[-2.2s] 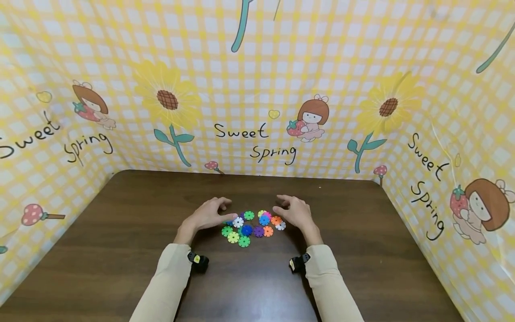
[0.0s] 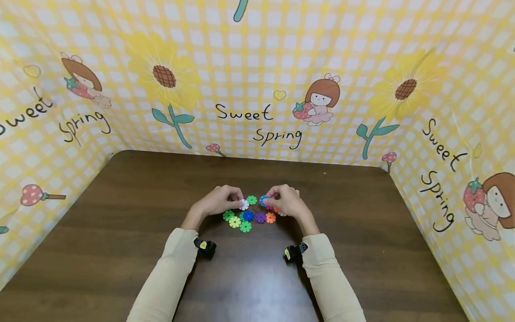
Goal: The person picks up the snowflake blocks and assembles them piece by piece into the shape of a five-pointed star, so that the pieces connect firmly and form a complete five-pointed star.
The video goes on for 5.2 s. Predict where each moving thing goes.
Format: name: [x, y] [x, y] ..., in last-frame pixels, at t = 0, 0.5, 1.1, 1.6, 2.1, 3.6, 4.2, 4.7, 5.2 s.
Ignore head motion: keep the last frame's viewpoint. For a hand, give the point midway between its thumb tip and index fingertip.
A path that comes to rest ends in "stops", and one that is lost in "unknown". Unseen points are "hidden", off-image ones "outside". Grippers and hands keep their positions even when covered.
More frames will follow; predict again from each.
white snowflake block: [244, 205] [247, 202] [247, 199] [247, 197] [248, 191] stops
blue snowflake block: [264, 200] [257, 200] [255, 199] [255, 196] [255, 190] [259, 188] stops
left hand: [235, 204] [237, 202] [238, 199] [239, 195] [240, 189] stops
right hand: [256, 200] [251, 201] [249, 201] [250, 198] [250, 191] [257, 194] [259, 203] [258, 203] [254, 200]

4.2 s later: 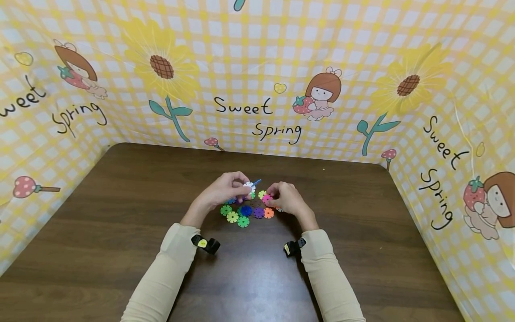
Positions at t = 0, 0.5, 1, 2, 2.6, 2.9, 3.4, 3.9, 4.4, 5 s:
white snowflake block: [250, 188] [251, 188] [249, 188] [250, 187] [249, 188] [249, 188] [248, 190] [249, 190] [257, 184] [280, 177]
blue snowflake block: [257, 182] [258, 183] [257, 182] [255, 181] [254, 180] [253, 180] [252, 182] [253, 182] [265, 178] [288, 172]
pink snowflake block: [267, 199] [267, 198] [262, 193] [259, 187] [258, 187] [257, 187] [257, 188] [256, 187] [266, 183] [289, 178]
left hand: [243, 186] [243, 187] [242, 187] [243, 185] [240, 186] [239, 187] [239, 188] [242, 187] [243, 187] [233, 191]
right hand: [258, 198] [257, 199] [252, 195] [252, 189] [252, 191] [251, 190] [249, 191] [250, 190] [259, 185] [281, 179]

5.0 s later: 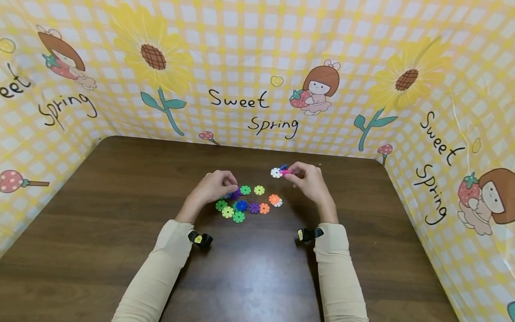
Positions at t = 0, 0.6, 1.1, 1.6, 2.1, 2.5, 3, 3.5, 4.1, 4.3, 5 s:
white snowflake block: [276, 173] [295, 176] [296, 185] stops
blue snowflake block: [284, 167] [303, 171] [303, 180] stops
pink snowflake block: [286, 174] [304, 176] [303, 184] stops
blue snowflake block: [228, 196] [228, 192] [226, 192] [226, 192] [228, 192] [232, 191] [237, 192] [247, 193] [250, 195] stops
orange snowflake block: [274, 199] [274, 199] [274, 199] [274, 199] [274, 199] [274, 201] [269, 198] [263, 195] [260, 194] stops
left hand: [229, 187] [219, 190] [220, 192] [218, 194] [221, 195] [226, 195] [229, 195] [238, 196] [240, 197] stops
right hand: [277, 175] [296, 178] [297, 183] [286, 182] [268, 194] [264, 200] [258, 201] [254, 198] [252, 193] stops

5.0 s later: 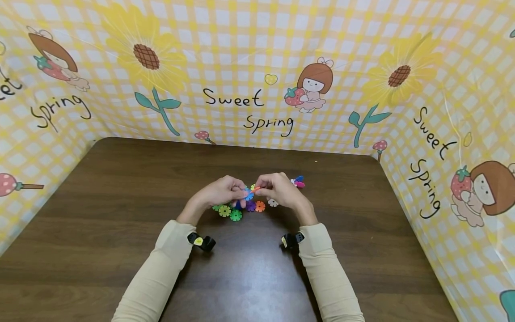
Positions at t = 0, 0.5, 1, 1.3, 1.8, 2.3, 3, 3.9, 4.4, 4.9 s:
blue snowflake block: [249, 194] [247, 193] [247, 193] [248, 193] [248, 192] [248, 190] [247, 188] [251, 188] [265, 188] [283, 195]
orange snowflake block: [255, 190] hidden hidden hidden [255, 185] [254, 183] [252, 180] [255, 178] [269, 180] [286, 187]
white snowflake block: [273, 202] [273, 202] [275, 203] [273, 201] [261, 194] [257, 189] [256, 186] [260, 184] [274, 185] [291, 191]
left hand: [239, 195] [238, 192] [239, 192] [239, 192] [239, 190] [239, 188] [239, 190] [243, 189] [231, 186] [217, 190]
right hand: [247, 192] [260, 196] [266, 202] [263, 197] [254, 192] [250, 190] [251, 189] [251, 187] [265, 186] [283, 191]

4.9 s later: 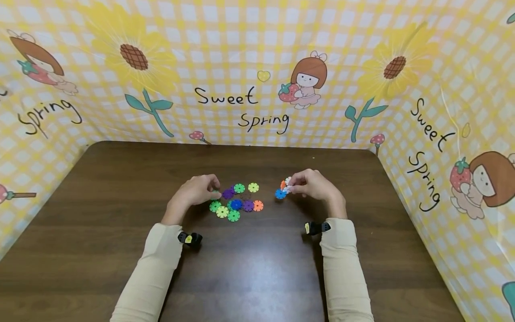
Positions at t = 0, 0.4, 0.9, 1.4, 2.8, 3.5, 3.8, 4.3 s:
teal green snowflake block: [216, 195] [216, 194] [215, 193] [225, 191] [240, 184] [242, 186] stops
orange snowflake block: [257, 206] [257, 206] [257, 206] [257, 205] [251, 186] stops
left hand: [213, 191] [210, 193] [209, 193] [219, 191] [233, 188] stops
right hand: [280, 189] [286, 188] [268, 188] [246, 204] [244, 188] stops

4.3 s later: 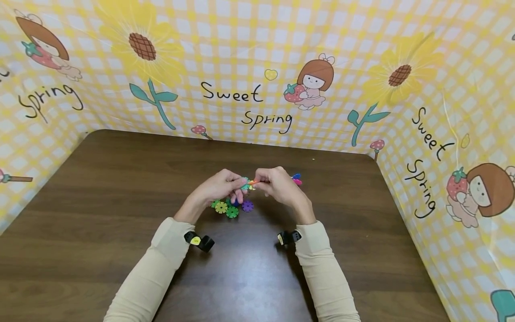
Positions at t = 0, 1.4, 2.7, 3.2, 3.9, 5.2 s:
teal green snowflake block: [245, 185] [241, 184] [246, 190] [252, 190] [269, 193] hidden
orange snowflake block: [253, 182] [250, 184] [254, 192] [261, 190] [277, 195] hidden
purple snowflake block: [248, 206] [251, 200] [255, 184] [260, 182] [277, 189] hidden
left hand: [238, 185] [234, 181] [239, 184] [245, 186] [223, 187] [209, 200]
right hand: [246, 185] [243, 197] [248, 188] [252, 185] [270, 189] [247, 193]

